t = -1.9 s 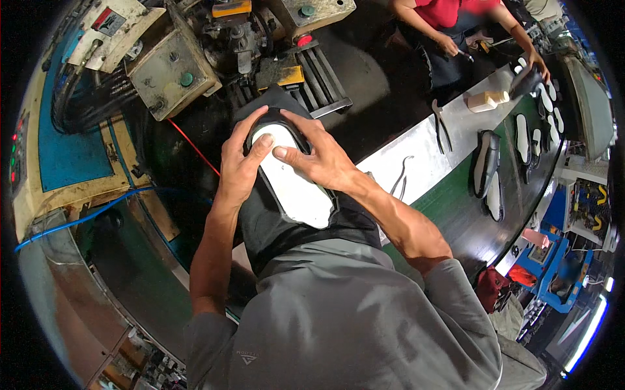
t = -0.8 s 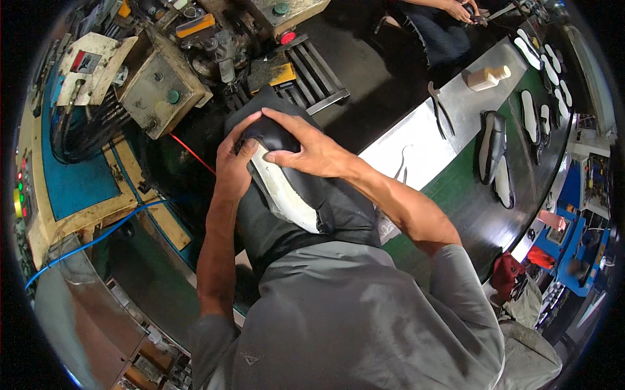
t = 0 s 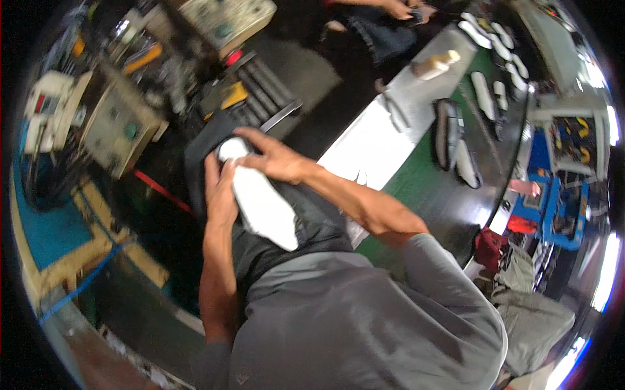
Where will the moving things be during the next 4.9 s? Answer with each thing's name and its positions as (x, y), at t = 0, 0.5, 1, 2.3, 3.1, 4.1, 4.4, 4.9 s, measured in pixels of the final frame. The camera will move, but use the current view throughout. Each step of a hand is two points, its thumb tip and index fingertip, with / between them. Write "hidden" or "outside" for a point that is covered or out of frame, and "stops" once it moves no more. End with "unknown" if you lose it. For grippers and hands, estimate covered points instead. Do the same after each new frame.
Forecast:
black shoe with white insole: (262, 197) (256, 182) (252, 178) (114, 32) (148, 43) (107, 22) (97, 12) (93, 9)
left hand: (229, 161)/(226, 148) (253, 193)/(240, 168) (255, 205)/(249, 174) (211, 119)/(202, 108) (194, 128)/(190, 119) (197, 129)/(198, 122) (202, 130)/(200, 122) (191, 145)/(187, 135)
right hand: (237, 162)/(235, 134) (267, 207)/(274, 155) (285, 228)/(257, 195) (138, 79)/(117, 57) (176, 85)/(177, 76) (113, 53)/(99, 37) (101, 40)/(92, 23) (107, 52)/(90, 35)

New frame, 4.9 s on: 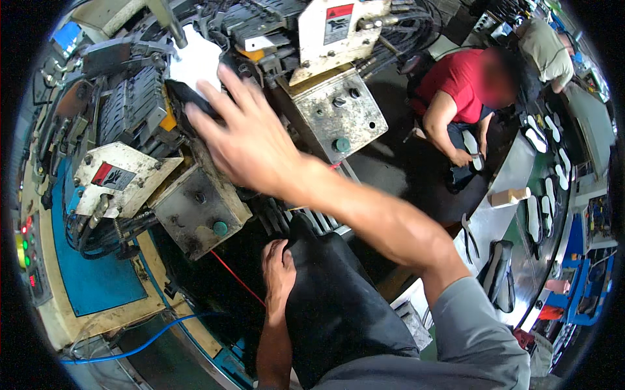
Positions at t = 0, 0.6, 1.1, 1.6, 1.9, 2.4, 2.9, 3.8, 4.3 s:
black shoe with white insole: (198, 66) (209, 73) (209, 73) (209, 73) (209, 73) (209, 73) (209, 73) (209, 73) (245, 123)
left hand: (289, 253)/(285, 241) (133, 243)/(123, 227) (112, 234)/(104, 217) (119, 239)/(121, 231) (116, 237)/(119, 230) (117, 236)/(121, 231) (119, 232)/(121, 228) (123, 226)/(121, 216) (199, 96)/(222, 102)
right hand: (218, 144)/(193, 109) (322, 263)/(322, 244) (315, 262)/(315, 244) (307, 262)/(308, 247) (303, 264)/(303, 250) (316, 253)/(319, 244) (327, 249)/(329, 236) stops

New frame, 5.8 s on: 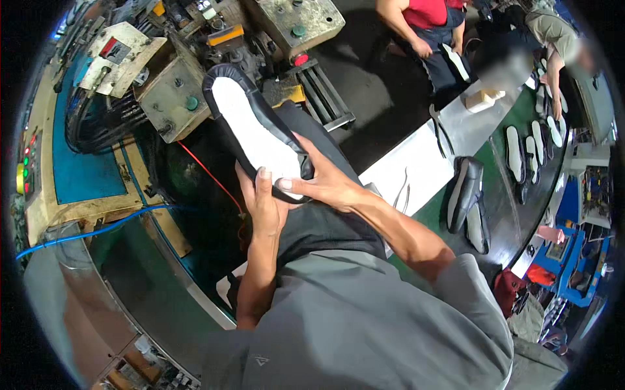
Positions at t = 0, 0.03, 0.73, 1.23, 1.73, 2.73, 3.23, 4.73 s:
black shoe with white insole: (257, 135) (257, 137) (319, 170) (323, 168) (326, 170) (330, 163) (333, 171) (337, 180)
metal lasting pincers: (403, 190) (403, 190) (403, 190) (410, 191) (348, 159) (349, 170) (352, 175) (359, 153)
left hand: (258, 169)/(251, 146) (264, 171)/(250, 146) (302, 217)/(285, 189) (311, 147)/(302, 144) (330, 171)/(311, 140) (332, 171)/(312, 144) (324, 157)/(317, 152) (333, 163)/(327, 155)
right hand: (284, 168)/(290, 123) (284, 179)/(291, 129) (402, 184)/(423, 174) (409, 181)/(402, 182) (353, 169)/(358, 178) (352, 180)/(364, 185) (355, 184)/(367, 191) (362, 168)/(374, 175)

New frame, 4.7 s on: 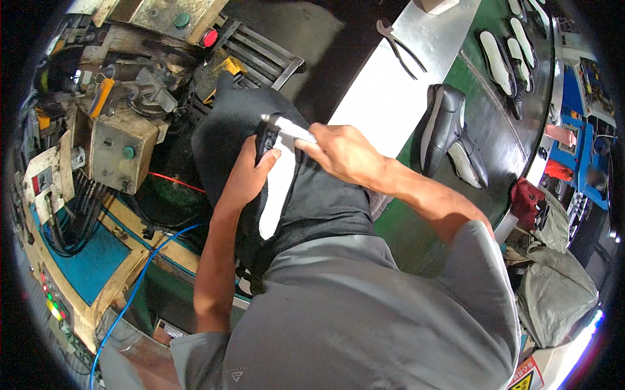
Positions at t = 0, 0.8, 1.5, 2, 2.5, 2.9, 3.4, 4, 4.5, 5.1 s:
black shoe with white insole: (276, 180) (269, 184) (274, 186) (275, 186) (275, 183) (277, 186) (291, 171) (285, 172) (274, 179) (244, 158)
metal lasting pincers: (295, 132) (287, 147) (284, 132) (291, 134) (296, 63) (292, 137) (332, 109) (308, 131) (316, 145) (299, 166)
left hand: (274, 150)/(268, 141) (273, 177)/(255, 146) (280, 193)/(259, 157) (277, 189)/(260, 155) (278, 192)/(256, 150) (279, 198)/(254, 157) (283, 204)/(269, 153) (289, 185)/(275, 148) (285, 185)/(272, 142) (218, 190)/(219, 171)
right hand: (303, 150)/(323, 148) (291, 153)/(309, 154) (310, 133)/(306, 125) (314, 130)/(312, 121) (302, 110)/(304, 98) (316, 137)/(315, 126) (330, 136)/(324, 116) (309, 166)/(306, 132) (334, 159)/(331, 143) (280, 190)/(292, 186)

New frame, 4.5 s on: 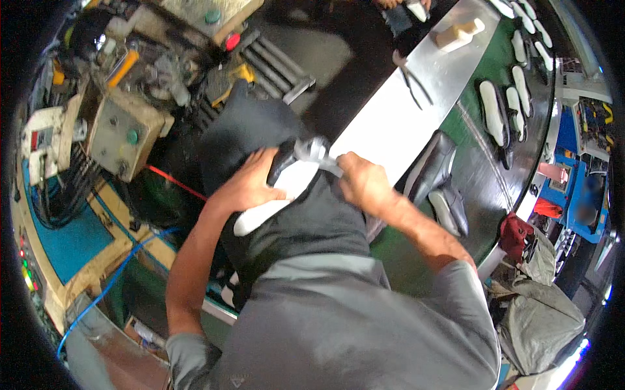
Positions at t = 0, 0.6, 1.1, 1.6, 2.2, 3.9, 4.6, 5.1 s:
black shoe with white insole: (278, 187) (224, 184) (213, 206) (192, 224) (151, 263) hidden (125, 314) (125, 314)
metal lasting pincers: (324, 159) (299, 182) (266, 194) (253, 182) (262, 167) (392, 125) stops
black shoe with white insole: (430, 166) (430, 166) (430, 166) (430, 166) (430, 166) (455, 172) (241, 200) (253, 196)
left hand: (289, 195)/(281, 150) (221, 190)/(223, 171) (270, 209)/(230, 177) (250, 226)/(234, 183) (208, 260)/(217, 215) (256, 166)/(257, 145) (217, 134)/(216, 126) (219, 143)/(220, 133)
right hand: (340, 174)/(339, 158) (285, 198)/(295, 196) (290, 192)/(289, 180) (290, 184)/(288, 171) (289, 177)/(288, 167) (441, 171)/(443, 174) (290, 225)/(278, 176) (298, 226)/(269, 212)

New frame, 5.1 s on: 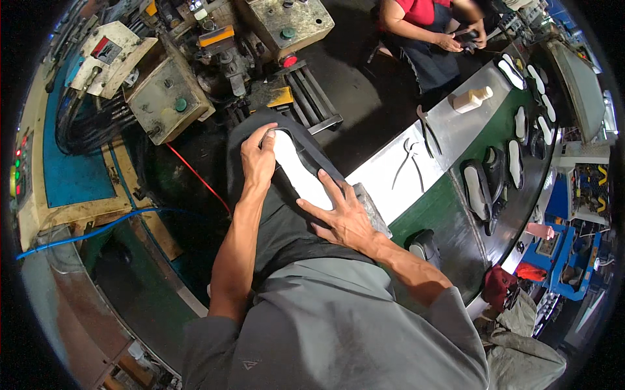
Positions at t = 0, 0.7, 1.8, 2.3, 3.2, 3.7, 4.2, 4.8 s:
black shoe with white insole: (305, 175) (260, 108) (191, 2) outside outside hidden hidden hidden
black shoe with white insole: (425, 249) (425, 249) (425, 249) (425, 249) (425, 249) (425, 249) (418, 269) (422, 195)
left hand: (272, 134)/(274, 128) (217, 109)/(219, 93) (248, 137)/(242, 127) (244, 138)/(239, 127) (240, 136)/(238, 125) (247, 118)/(248, 110) (236, 121)/(235, 112) (361, 167)/(356, 135)
right hand: (318, 226)/(300, 203) (308, 183)/(278, 154) (204, 41)/(188, 18) (180, 6)/outside (272, 97)/(268, 78) (421, 333)/(415, 336) (399, 282)/(423, 269) (409, 202)/(413, 188)

